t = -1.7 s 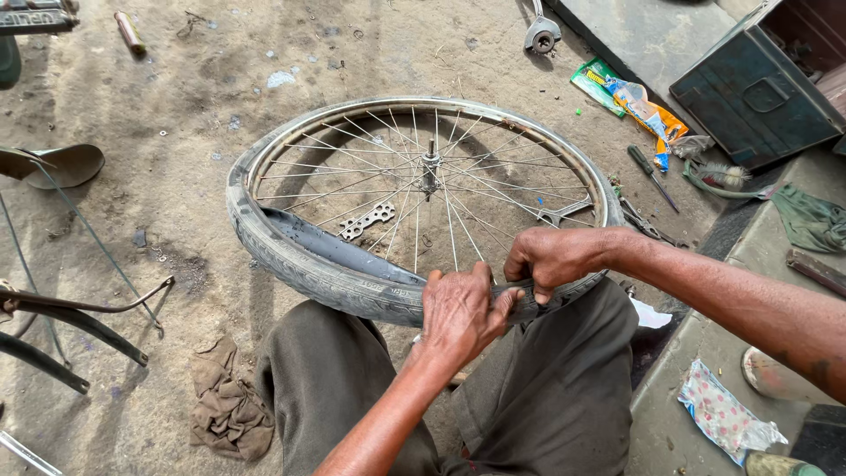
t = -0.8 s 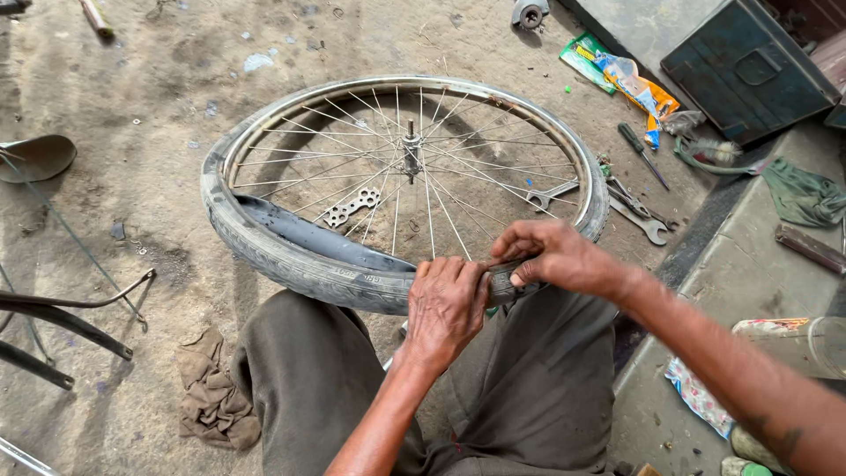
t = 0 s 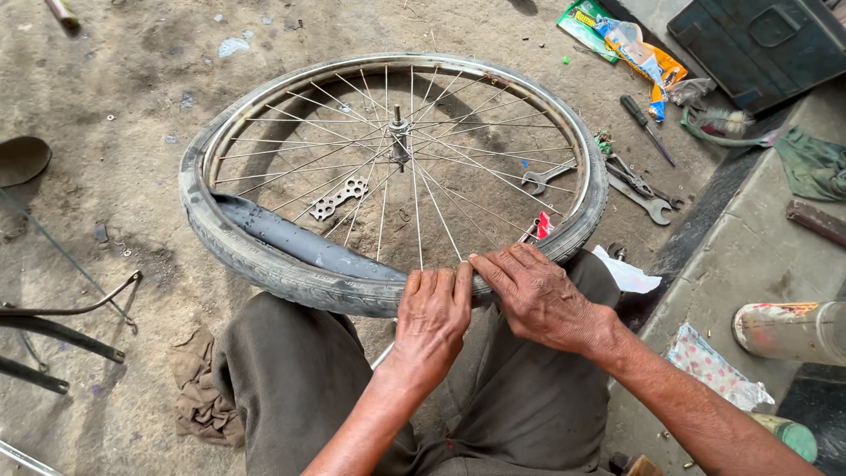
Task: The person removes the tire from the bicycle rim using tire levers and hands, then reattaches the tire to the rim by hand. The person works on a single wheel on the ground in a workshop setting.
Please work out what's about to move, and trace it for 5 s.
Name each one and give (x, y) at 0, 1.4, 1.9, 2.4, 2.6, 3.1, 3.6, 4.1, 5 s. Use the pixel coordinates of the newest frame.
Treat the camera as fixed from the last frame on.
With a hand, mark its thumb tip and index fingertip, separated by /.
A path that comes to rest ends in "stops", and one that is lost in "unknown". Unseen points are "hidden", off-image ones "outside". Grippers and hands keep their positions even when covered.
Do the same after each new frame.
spoked bicycle wheel with gray tire: (398, 161) (388, 137) (380, 142) (377, 137) (377, 138) (380, 140) (382, 142) (389, 147) (398, 146)
left hand: (452, 304)/(461, 267) (449, 268)/(452, 254) (434, 286)/(439, 268) (451, 275)/(454, 259) (455, 273)/(456, 255) (475, 275)/(468, 237) (389, 279)/(382, 263) (364, 311)/(379, 280) (392, 309)/(398, 300)
right hand: (508, 296)/(475, 254) (520, 200)/(525, 204) (514, 236)/(510, 230) (489, 250)/(489, 243) (489, 253)/(485, 246) (488, 259)/(490, 247) (458, 261)/(463, 244) (430, 315)/(424, 288) (427, 306)/(412, 303)

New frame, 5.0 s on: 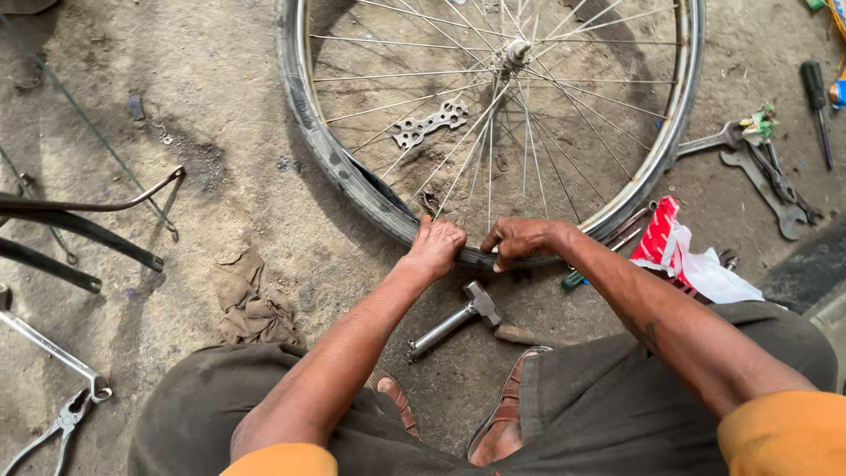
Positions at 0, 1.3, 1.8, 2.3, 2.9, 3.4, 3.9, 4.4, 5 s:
left hand: (446, 255)/(455, 248) (441, 266)/(445, 250) (443, 270)/(449, 241) (403, 241)/(431, 230) (366, 216)/(393, 199) (369, 229)/(369, 219) (382, 234)/(389, 214) (371, 229)/(372, 225) (377, 231)/(383, 229)
right hand: (499, 271)/(479, 261) (477, 259)/(468, 265) (479, 259)/(459, 251) (467, 255)/(459, 253) (465, 258)/(441, 245) (455, 255)/(443, 254) (445, 252)/(431, 235) (426, 253)/(413, 245) (432, 250)/(417, 251)

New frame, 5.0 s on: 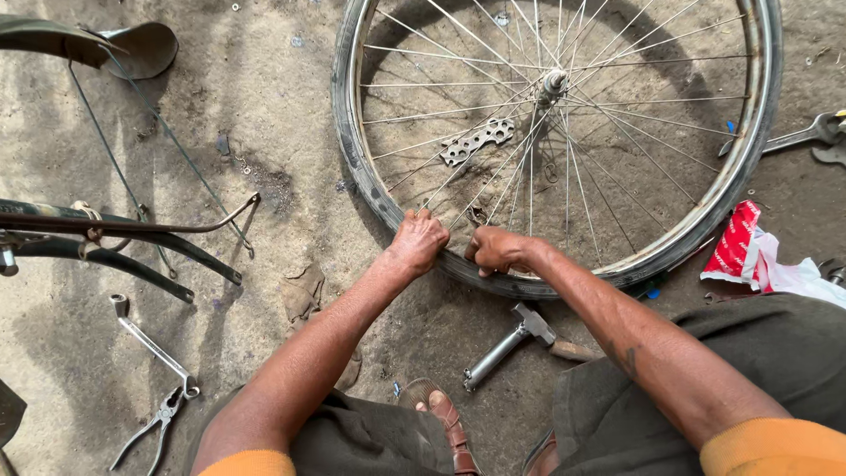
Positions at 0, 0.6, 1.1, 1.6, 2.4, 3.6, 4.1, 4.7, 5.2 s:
spoked bicycle wheel with gray tire: (551, 90) (547, 92) (544, 96) (546, 95) (545, 93) (534, 93) (541, 48) stops
left hand: (430, 247)/(435, 245) (383, 219)/(391, 214) (378, 223)/(371, 203) (389, 223)/(386, 205) (379, 180)/(364, 205) (481, 295)/(490, 268) (487, 244)/(496, 236) (536, 239)/(527, 227) (531, 244)/(524, 238)
right hand: (484, 265)/(469, 266) (447, 260)/(438, 259) (453, 260)/(446, 262) (452, 256)/(450, 259) (485, 276)/(485, 273) (543, 287)/(533, 283) (542, 244)/(543, 246) (544, 238)/(545, 233) (556, 268)/(541, 231)

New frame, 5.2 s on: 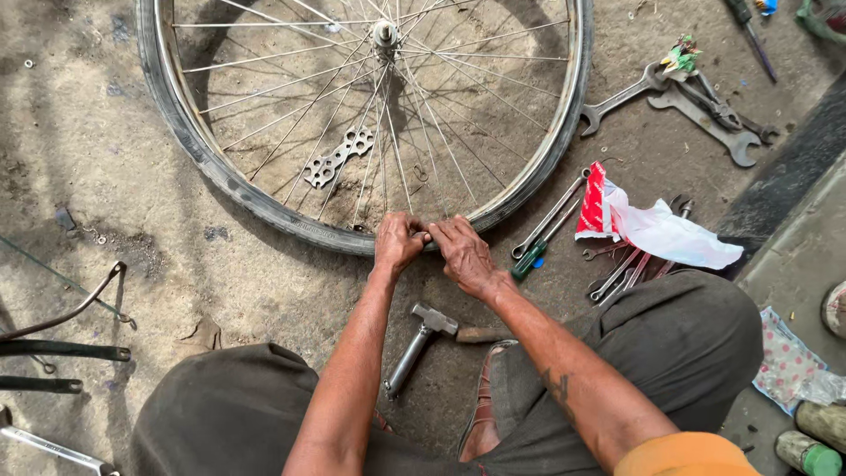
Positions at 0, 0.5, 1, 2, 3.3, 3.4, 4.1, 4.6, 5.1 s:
spoked bicycle wheel with gray tire: (381, 42) (386, 56) (395, 57) (415, 42) stops
left hand: (431, 234)/(424, 229) (435, 233)/(431, 229) (440, 228)/(437, 224) (426, 225)/(427, 216) (455, 227)/(439, 183) (445, 234)/(446, 186) (380, 241)/(358, 236) (373, 230)/(363, 222) (295, 193)/(290, 218)
right hand: (453, 254)/(431, 223) (490, 224)/(482, 211) (492, 215)/(481, 214) (452, 242)/(449, 232) (438, 190)/(443, 187) (447, 199)/(447, 188) (418, 239)/(416, 238) (417, 231)/(418, 228) (421, 235)/(425, 232)

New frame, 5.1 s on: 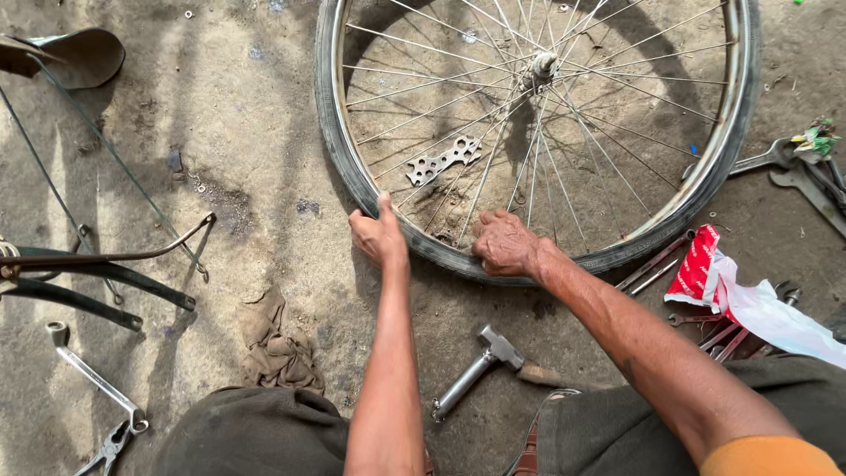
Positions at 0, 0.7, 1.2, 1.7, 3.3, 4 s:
spoked bicycle wheel with gray tire: (541, 71) (541, 68) (538, 71) (537, 66) (839, 265) (629, 183)
left hand: (384, 189)/(369, 212) (386, 166)/(397, 177) (378, 166)/(386, 175) (336, 128)/(359, 170) outside unknown
right hand: (494, 260)/(498, 257) (494, 261)/(481, 245) (467, 259)/(480, 251) (448, 250)/(443, 246) (373, 337)/(361, 330) (186, 327)/(205, 301)

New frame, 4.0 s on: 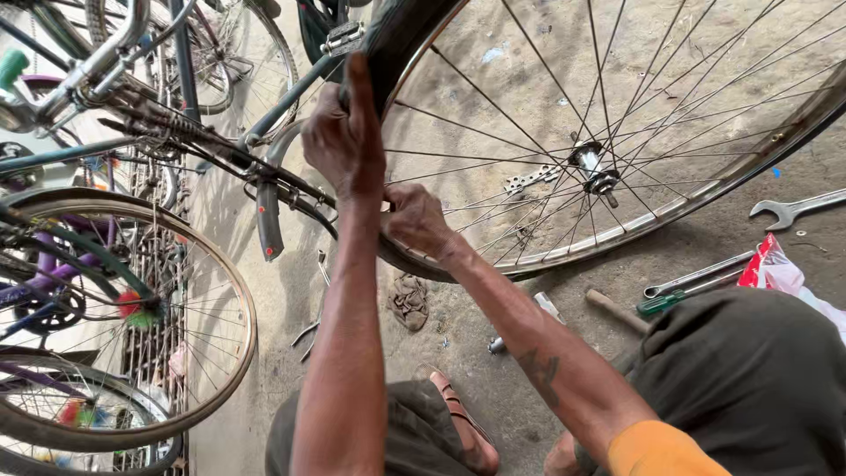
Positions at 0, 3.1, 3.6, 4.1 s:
spoked bicycle wheel with gray tire: (594, 164) (593, 170) (588, 168) (545, 169)
right hand: (372, 215)/(381, 213) (458, 302)/(446, 289) (433, 295)/(431, 291) (400, 283)/(397, 281)

